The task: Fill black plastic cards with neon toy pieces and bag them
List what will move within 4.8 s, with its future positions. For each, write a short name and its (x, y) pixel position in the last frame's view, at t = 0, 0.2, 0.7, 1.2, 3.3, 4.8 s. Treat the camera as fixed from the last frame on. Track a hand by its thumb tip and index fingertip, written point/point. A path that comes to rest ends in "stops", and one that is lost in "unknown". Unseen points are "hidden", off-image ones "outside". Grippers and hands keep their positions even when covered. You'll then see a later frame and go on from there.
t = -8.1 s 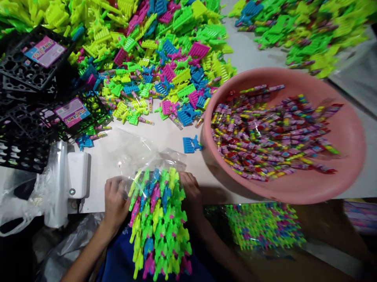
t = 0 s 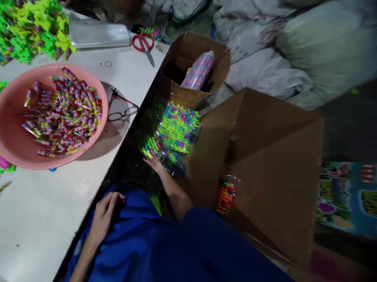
bagged card of neon toys: (160, 146) (163, 140) (171, 146) (172, 141) (171, 147) (171, 147)
left hand: (118, 193)/(124, 199) (117, 189)/(122, 196) (117, 186)/(121, 194) (116, 185)/(121, 193) (111, 197)/(119, 200) outside
right hand: (151, 150)/(148, 149) (154, 148)/(151, 148) (172, 159)/(169, 159) (157, 155)/(159, 156) (136, 166)/(136, 162) (3, 212)/outside

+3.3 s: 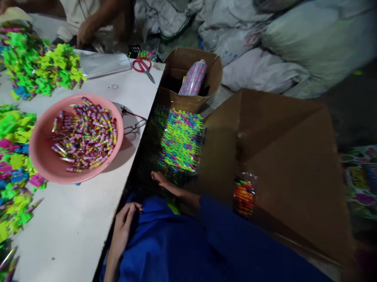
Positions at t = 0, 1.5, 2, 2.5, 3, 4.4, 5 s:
black perforated plastic card: hidden hidden hidden hidden hidden (96, 248) (86, 238)
green toy with candy tube: hidden hidden hidden hidden hidden (70, 219) (96, 205)
left hand: (134, 204)/(141, 207) outside outside outside outside (109, 248)/(98, 232) (92, 260)/(84, 248)
right hand: (150, 173)/(150, 169) (38, 228)/(34, 223) outside (13, 274)/(2, 267) outside (70, 231)/(71, 217) (91, 224)/(93, 225)

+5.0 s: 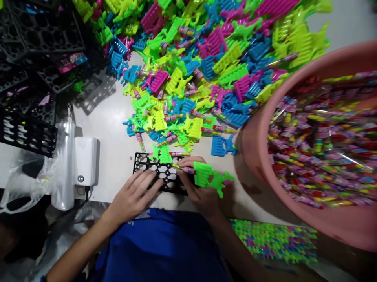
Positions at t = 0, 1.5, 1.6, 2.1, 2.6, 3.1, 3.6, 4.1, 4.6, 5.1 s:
black perforated plastic card: (162, 172) (163, 177) (163, 176) (168, 173) (169, 172) (169, 174) (167, 175) (167, 174) (167, 176) (168, 178)
green toy with candy tube: (211, 178) (138, 205) (139, 202) (136, 200) (137, 200) (135, 198) (138, 197) (135, 195) (131, 194) (130, 196)
green toy with candy tube: (162, 154) (162, 154) (159, 157) (166, 193) (160, 200) (154, 202) (148, 202) (147, 201) stops
green toy with candy tube: hidden hidden hidden hidden hidden hidden hidden hidden (175, 129) (191, 152)
left hand: (153, 193)/(161, 182) (134, 193)/(138, 181) (135, 193)/(141, 183) (137, 190)/(141, 179) (136, 189)/(141, 178) (137, 194)/(142, 181) (135, 196)/(140, 181) (133, 196)/(140, 180) (134, 193)/(139, 181) (135, 196)/(138, 181)
right hand: (180, 174)/(172, 171) (178, 158)/(171, 143) (179, 158)/(170, 142) (153, 188)/(146, 187) (153, 190)/(146, 191) (150, 189)/(144, 190) (150, 190)/(143, 191) (146, 190)/(140, 189) (169, 151)/(161, 142) (189, 169)/(199, 170)

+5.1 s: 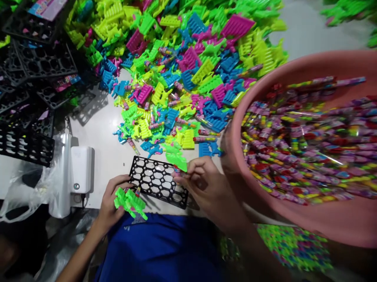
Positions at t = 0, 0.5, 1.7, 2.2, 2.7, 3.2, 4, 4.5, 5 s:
black perforated plastic card: (159, 182) (157, 179) (162, 178) (160, 183) (154, 181) (156, 177) (154, 176) (154, 178) (152, 181)
green toy with candy tube: (123, 201) (125, 202) (132, 203) (125, 200) (117, 196) (118, 196) (122, 197) (122, 196) (116, 197)
green toy with candy tube: (136, 204) (138, 205) (144, 207) (136, 203) (127, 199) (129, 201) (133, 201) (132, 201) (127, 200)
green toy with candy tube: (175, 156) (170, 180) (154, 210) (146, 207) (137, 204) (138, 205) (141, 202) (140, 204) (137, 205)
yellow toy with candy tube: (186, 139) (186, 139) (186, 139) (186, 140) (180, 152) (170, 208) (155, 213) (154, 214) (148, 210)
blue comb-shaped toy: (208, 150) (208, 150) (208, 150) (200, 160) (191, 170) (195, 167) stops
left hand: (128, 200)/(131, 186) (131, 204)/(133, 186) (129, 196)/(137, 185) (128, 198)/(133, 186) (124, 193)/(123, 180) (125, 194)/(126, 182) (129, 188)/(130, 179) (124, 190)/(130, 180) (97, 199)/(92, 182)
right hand: (174, 172)/(184, 172) (167, 182)/(158, 170) (154, 200)/(146, 202) (190, 148)/(178, 137) (192, 156)/(189, 141) (157, 203)/(148, 200) (157, 201)/(149, 200) (154, 203)/(143, 201) (182, 175)/(161, 168)

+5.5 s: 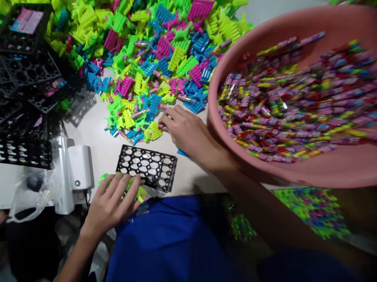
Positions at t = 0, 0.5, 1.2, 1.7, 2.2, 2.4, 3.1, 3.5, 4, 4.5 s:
black perforated plastic card: (147, 168) (139, 168) (135, 168) (135, 168) (137, 169) (137, 168) (137, 168) (133, 173) (144, 176) (144, 176)
green toy with candy tube: (106, 183) (102, 186) (105, 187) (102, 186) (103, 186) (102, 186) (105, 185) (105, 184) (114, 186) (120, 186)
yellow toy with candy tube: (139, 193) (136, 195) (133, 193) (134, 194) (131, 192) (132, 191) (137, 195) (130, 199) (137, 200) (138, 205)
yellow toy with candy tube: (153, 131) (164, 189) (154, 202) (148, 199) (147, 199) (147, 198) (151, 202) (142, 204) (148, 208) (148, 215)
green toy with candy tube: (177, 123) (177, 123) (177, 123) (176, 130) (183, 179) (178, 194) (162, 205) (148, 209) (158, 217) (153, 225)
yellow toy with candy tube: hidden hidden hidden hidden hidden hidden (129, 119) (129, 119) (129, 125) (150, 150)
left hand: (141, 193)/(141, 176) (146, 205)/(135, 185) (147, 206)/(138, 186) (144, 204)/(137, 187) (145, 204)/(137, 186) (146, 205)/(137, 186) (147, 207)/(138, 188) (124, 225)/(129, 194) (114, 186)/(115, 173) (116, 182)/(118, 170)
right hand: (169, 124)/(159, 127) (149, 187)/(146, 188) (147, 195)/(140, 192) (199, 142)/(188, 124) (165, 178)/(159, 180) (165, 192)/(154, 190) (166, 189)/(150, 188) (150, 130)/(135, 120) (142, 127)/(132, 123) (134, 154)/(129, 150)

